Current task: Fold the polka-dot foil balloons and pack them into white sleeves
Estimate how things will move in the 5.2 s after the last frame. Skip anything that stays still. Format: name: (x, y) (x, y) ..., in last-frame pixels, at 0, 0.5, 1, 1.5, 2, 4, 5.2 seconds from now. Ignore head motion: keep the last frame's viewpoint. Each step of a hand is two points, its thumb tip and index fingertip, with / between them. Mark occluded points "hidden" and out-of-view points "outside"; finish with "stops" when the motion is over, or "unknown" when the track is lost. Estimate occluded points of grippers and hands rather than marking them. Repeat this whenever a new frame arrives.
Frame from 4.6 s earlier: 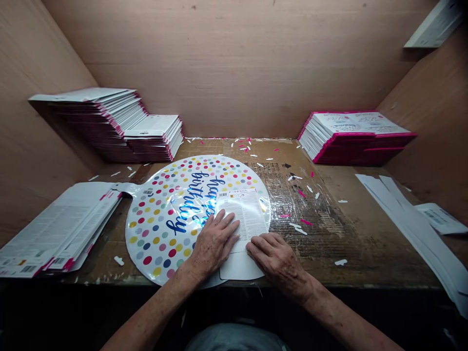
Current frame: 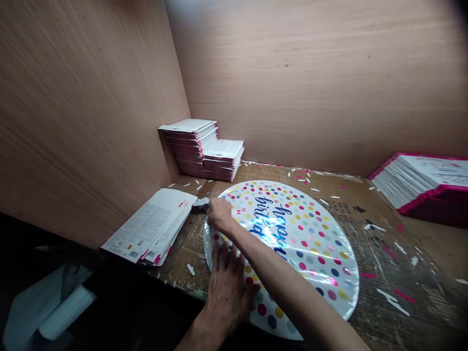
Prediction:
polka-dot foil birthday balloon: (282, 249) (279, 252) (287, 259) (293, 255) (289, 257) (297, 207) (289, 207)
left hand: (255, 285)/(248, 254) (218, 210)/(218, 205) (292, 244)/(283, 220) (263, 254)/(250, 228) (260, 277)/(248, 258) (266, 209)/(263, 215) (279, 207)/(261, 193)
right hand: (210, 212)/(210, 211) (239, 208)/(238, 213) (311, 227)/(312, 247) (270, 177)/(274, 183) (276, 184)/(278, 180) (316, 209)/(326, 221) (323, 213)/(323, 212)

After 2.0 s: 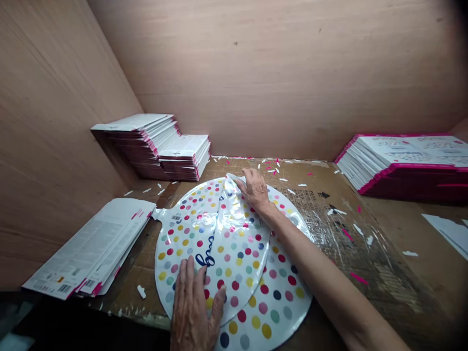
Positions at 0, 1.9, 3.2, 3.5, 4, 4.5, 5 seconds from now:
polka-dot foil birthday balloon: (250, 261) (258, 205) (255, 204) (255, 203) (301, 210) (243, 287) (243, 284)
left hand: (218, 290)/(206, 270) (221, 213)/(224, 219) (243, 206)/(227, 193) (238, 201)/(225, 191) (235, 195)/(227, 190) (257, 270)/(252, 267) (207, 284)/(217, 258)
right hand: (238, 182)/(242, 176) (277, 205)/(287, 216) (287, 206)/(289, 205) (268, 224)/(259, 217) (358, 201)/(343, 190) (259, 338)/(258, 282) (270, 306)/(251, 293)

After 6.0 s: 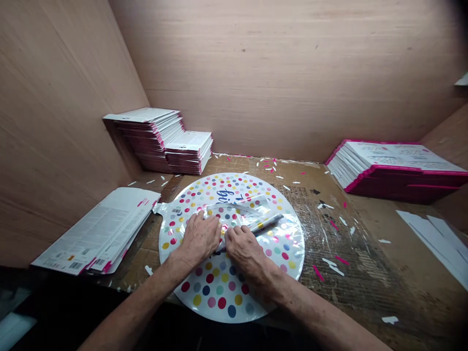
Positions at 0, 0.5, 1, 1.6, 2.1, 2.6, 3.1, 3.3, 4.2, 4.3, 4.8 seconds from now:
polka-dot foil birthday balloon: (243, 222) (239, 217) (231, 218) (235, 266) (253, 279) (271, 333) (270, 331) (272, 304) (274, 264) (271, 256) (264, 282)
white paper sleeve: (99, 228) (99, 228) (99, 228) (99, 228) (105, 222) (239, 242) (246, 232) (250, 227) (254, 199) (247, 207) (242, 217)
left hand: (218, 226)/(224, 219) (223, 225)/(225, 210) (224, 224)/(214, 208) (194, 224)/(192, 214) (109, 231)/(109, 236) (213, 233)/(223, 237) (236, 246)/(234, 249) (236, 248)/(236, 254) (258, 238)/(237, 217) (255, 235)/(237, 220) (215, 234)/(264, 228)
right hand: (231, 244)/(228, 243) (256, 215)/(257, 224) (239, 206)/(241, 201) (226, 239)/(238, 250) (242, 247)/(248, 257) (274, 301)/(264, 300) (265, 296)/(255, 290) (272, 272)/(264, 270) (283, 235)/(279, 229) (270, 260)/(281, 230) (275, 297)/(261, 275)

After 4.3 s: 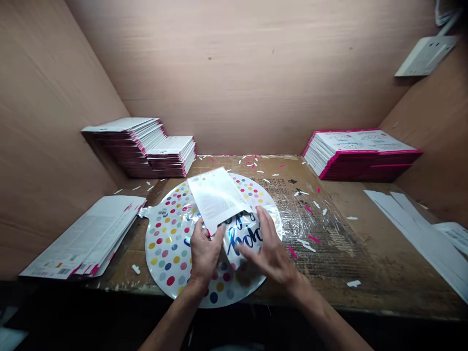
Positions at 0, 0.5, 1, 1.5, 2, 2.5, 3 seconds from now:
polka-dot foil birthday balloon: (241, 240) (232, 261) (223, 249) hidden hidden hidden hidden
white paper sleeve: (218, 199) (209, 207) (225, 223) (250, 252) (251, 257) (256, 259) (251, 247)
left hand: (227, 224)/(214, 213) (185, 225)/(235, 216) (206, 223)/(244, 235) (243, 251)/(247, 238) (247, 257)/(251, 244) (248, 258)/(251, 247) (242, 281)/(241, 285)
right hand: (240, 243)/(250, 216) (242, 273)/(228, 255) (227, 266)/(218, 250) (261, 283)/(250, 275) (248, 274)/(253, 273) (279, 318)/(273, 294) (268, 280)/(269, 284)

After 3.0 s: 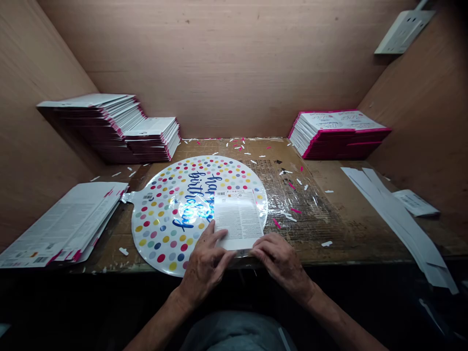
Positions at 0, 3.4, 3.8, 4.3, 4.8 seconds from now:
polka-dot foil birthday balloon: (197, 210) hidden (206, 207) (214, 208) (217, 210)
left hand: (230, 252)/(229, 256) (210, 239)/(211, 220) (142, 200)/(139, 197) (149, 193)/(153, 195) (150, 194)/(153, 191)

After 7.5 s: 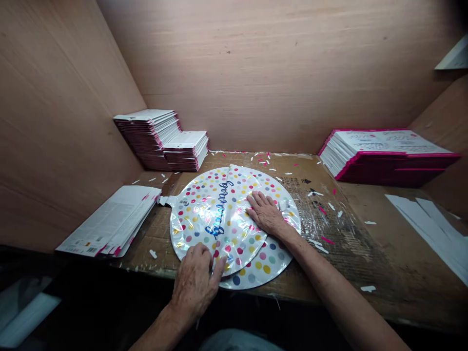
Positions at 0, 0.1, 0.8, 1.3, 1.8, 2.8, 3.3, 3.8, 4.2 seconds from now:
polka-dot foil birthday balloon: (250, 224) (251, 225) (252, 227) (262, 228) (257, 227) (253, 191) (254, 193) (252, 194) (249, 191)
left hand: (223, 257)/(215, 269) (226, 268)/(215, 293) (229, 285)/(209, 290) (247, 240)/(232, 254) (223, 254)/(201, 271) (224, 200)/(224, 194) (243, 193)/(240, 181) (237, 189)/(223, 179) (238, 185)/(229, 175)
right hand: (249, 211)/(248, 199) (249, 211)/(248, 199) (248, 211)/(246, 200) (247, 323)/(232, 317) (285, 255)/(284, 243) (268, 196)/(270, 205) (276, 199)/(278, 206) (277, 197)/(280, 192) (263, 206)/(263, 194)

